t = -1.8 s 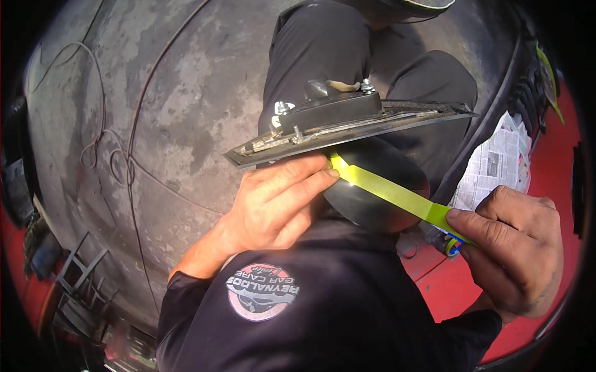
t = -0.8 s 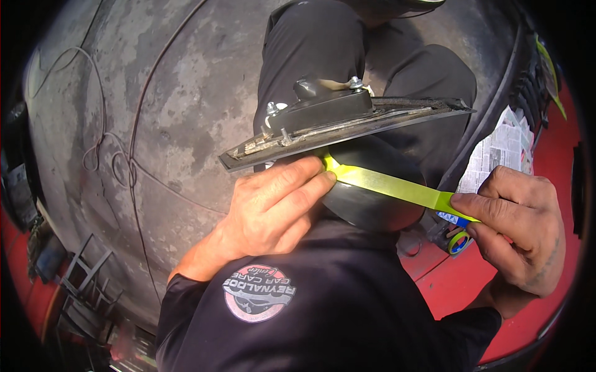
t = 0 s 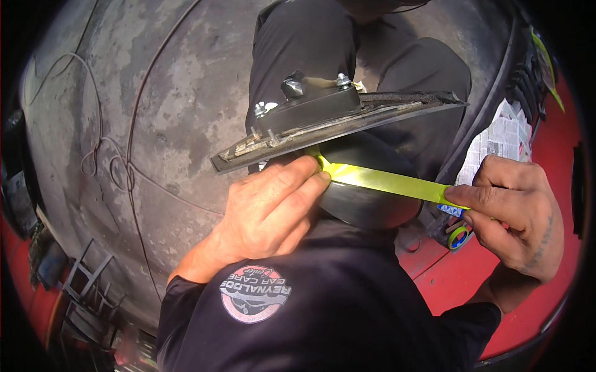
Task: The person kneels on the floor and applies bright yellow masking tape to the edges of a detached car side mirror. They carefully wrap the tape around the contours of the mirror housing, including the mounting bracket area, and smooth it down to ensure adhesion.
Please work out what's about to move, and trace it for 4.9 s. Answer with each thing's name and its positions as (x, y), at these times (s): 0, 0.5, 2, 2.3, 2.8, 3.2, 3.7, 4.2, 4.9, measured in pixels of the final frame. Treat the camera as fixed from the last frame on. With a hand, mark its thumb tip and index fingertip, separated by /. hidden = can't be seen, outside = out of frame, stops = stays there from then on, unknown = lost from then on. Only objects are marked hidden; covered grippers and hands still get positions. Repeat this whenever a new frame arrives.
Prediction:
yellow masking tape roll with blue core: (468, 207) (469, 211) (449, 193) (446, 192) (444, 191) (441, 191) (452, 184) (448, 185) (441, 190)
left hand: (292, 208)/(320, 175) (299, 212)/(333, 178) (315, 206)/(347, 178) (320, 204)/(354, 179) (325, 195)/(364, 177) (328, 189)/(375, 174) (327, 187)/(371, 172) (329, 187)/(371, 173) (338, 194)/(378, 175)
right hand: (474, 227)/(454, 193) (475, 226)/(457, 193) (449, 189)/(436, 175) (448, 190)/(433, 176) (446, 191)/(430, 174) (444, 190)/(430, 173) (453, 189)/(440, 177) (444, 185)/(433, 174) (436, 184)/(421, 168)

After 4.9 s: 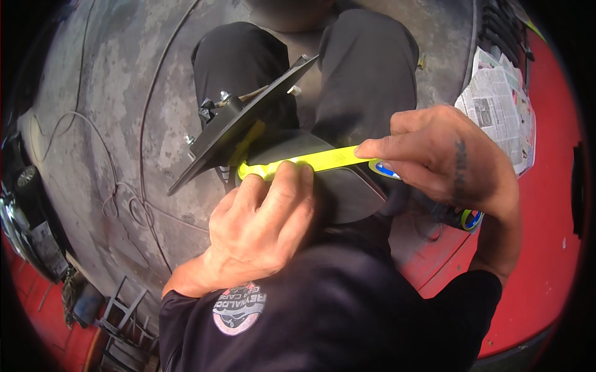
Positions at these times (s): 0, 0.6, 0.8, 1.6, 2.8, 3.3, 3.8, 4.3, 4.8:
black car side mirror: (281, 153) (275, 159) (269, 164) (269, 166) (295, 192) (298, 184) (296, 188) (294, 189) (296, 194)
yellow masking tape roll with blue core: (395, 167) (378, 177) (379, 176) (375, 184) (360, 185) (359, 187) (354, 184) (385, 175) (359, 190)
left hand: (285, 196)/(308, 169) (237, 206)/(222, 178) (256, 198)/(247, 162) (251, 196)/(252, 167) (313, 185)/(305, 176) (321, 180)/(312, 173) (321, 179)/(311, 172) (314, 185)/(306, 177) (324, 161)/(318, 146)
right hand: (389, 162)/(361, 149) (387, 183)/(342, 166) (387, 186)/(342, 170) (384, 195)/(336, 178) (363, 197)/(335, 180) (361, 208)/(351, 186) (362, 214)/(351, 197) (398, 193)/(370, 143) (355, 202)/(354, 148)

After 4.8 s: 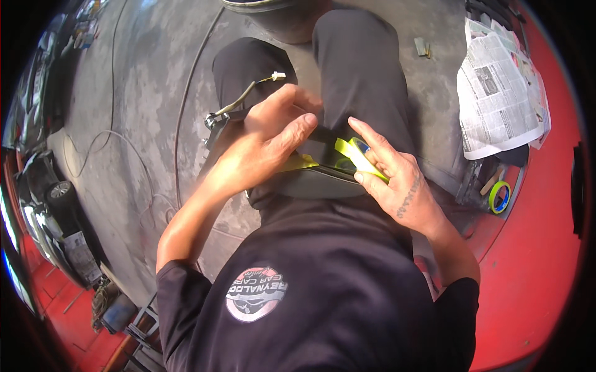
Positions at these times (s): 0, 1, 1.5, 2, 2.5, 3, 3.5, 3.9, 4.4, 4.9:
black car side mirror: (300, 163) (270, 151) (276, 150) (279, 150) (261, 152) (261, 152) (282, 143) (287, 140) (290, 140) (293, 136)
yellow masking tape roll with blue core: (365, 161) (347, 142) (331, 142) (335, 138) (288, 152) (271, 163) (291, 85) (290, 81) (291, 78) (286, 77)
left hand: (320, 129)/(317, 120) (265, 183)/(261, 164) (265, 179)/(255, 155) (261, 161)/(265, 154) (268, 198)/(263, 179) (262, 190)/(264, 185) (245, 154)/(245, 142) (247, 154)/(247, 141) (245, 151)/(243, 141) (263, 168)/(264, 147)
right hand: (364, 175)/(352, 121) (341, 168)/(324, 128) (338, 163)/(307, 150) (346, 149)/(323, 127) (324, 179)/(274, 172) (300, 183)/(261, 174) (291, 96)/(303, 82) (293, 91)/(305, 77) (295, 88)/(304, 75) (286, 88)/(295, 77)

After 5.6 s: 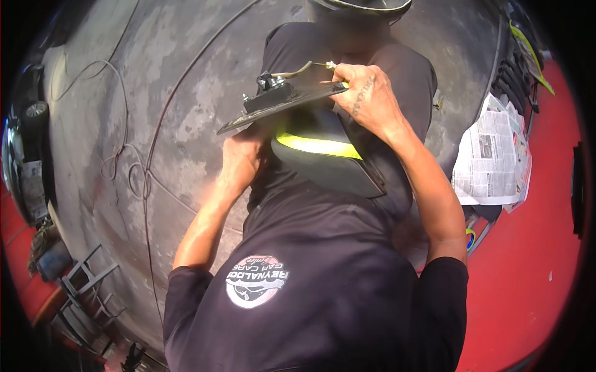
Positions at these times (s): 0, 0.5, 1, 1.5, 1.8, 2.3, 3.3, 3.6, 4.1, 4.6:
black car side mirror: (312, 135) (308, 136) (305, 141) (320, 139) (315, 139) (307, 138) (320, 124) (315, 128) (326, 141) (378, 114)
yellow masking tape roll with blue core: (347, 86) (360, 73) (351, 88) (341, 104) (336, 113) (364, 111) hidden hidden (408, 139) (472, 152)
left hand: (262, 150)/(263, 138) (262, 150)/(266, 135) (252, 150)/(261, 129) (280, 128)/(269, 83) (270, 126)/(279, 91) (180, 147)/(194, 132) (265, 121)/(265, 111) (266, 132)/(270, 123) (297, 110)/(301, 79) (293, 46)/(294, 29)
right hand: (326, 86)/(343, 86) (358, 67)/(371, 79) (325, 105)/(323, 102) (321, 97)/(310, 95) (321, 92)/(313, 90) (344, 99)/(337, 88) (327, 93)/(321, 80) (325, 94)/(323, 82) (418, 146)/(411, 122) (478, 163)/(488, 147)

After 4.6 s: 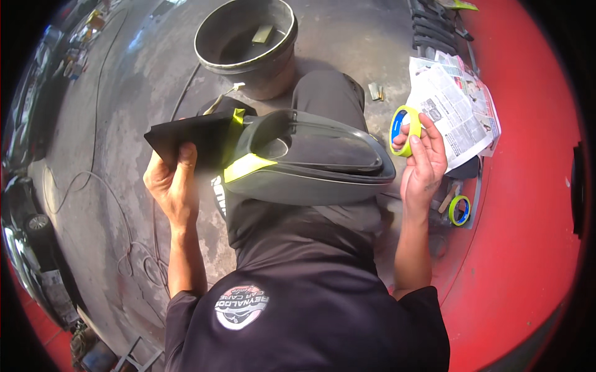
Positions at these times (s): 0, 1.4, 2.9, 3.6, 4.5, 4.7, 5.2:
black car side mirror: (284, 156) (313, 152) (265, 176) stops
yellow masking tape roll with blue core: (404, 131) (360, 85) (311, 102) (228, 76) (250, 86) (239, 97) (271, 88)
left hand: (191, 144)/(188, 129) (245, 183)/(245, 172) (284, 162)/(267, 108) (268, 108)/(248, 86) (267, 117)/(254, 95) (241, 124)/(241, 99) (253, 112)/(236, 83)
right hand: (415, 138)/(420, 115) (384, 84)/(377, 70) (366, 142)/(333, 81) (276, 92)/(268, 76) (297, 98)/(289, 78) (283, 103)/(270, 80) (292, 94)/(288, 86)

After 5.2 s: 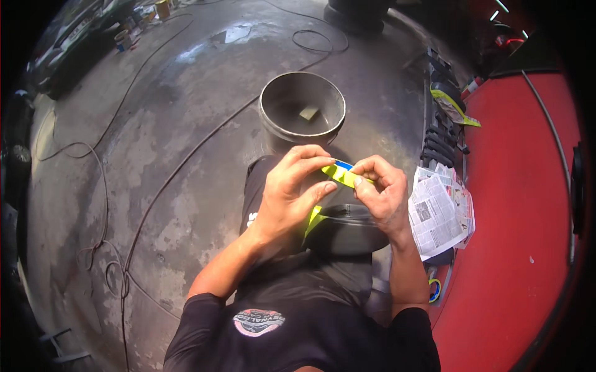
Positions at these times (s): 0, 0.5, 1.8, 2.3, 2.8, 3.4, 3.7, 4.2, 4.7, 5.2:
black car side mirror: (340, 231) (340, 231) (340, 231) (329, 234) (326, 236) (330, 238) (329, 239) (329, 239) (330, 239) (329, 234)
yellow masking tape roll with blue core: (348, 175) (347, 163) (412, 157) (341, 192) (343, 193) (341, 195) (341, 195) (341, 195) (343, 196) (357, 191)
short piece of yellow tape: hidden hidden (318, 211) (325, 215) (328, 215) stops
left hand: (333, 186)/(332, 162) (326, 176)/(323, 165) (307, 215)/(308, 213) (315, 216)/(317, 217) (318, 214)/(320, 217) (323, 222)/(322, 220) (324, 223)/(323, 221) (325, 223)/(322, 222) (327, 223)/(324, 220) (320, 225)/(322, 215)
right hand: (358, 183)/(354, 176) (342, 177)/(342, 169) (410, 176)/(401, 161) (331, 213)/(340, 208) (336, 212)/(345, 209) (336, 213)/(346, 210) (336, 214)/(346, 211) (337, 214)/(346, 211) (339, 214)/(347, 209) (347, 214)/(350, 206)

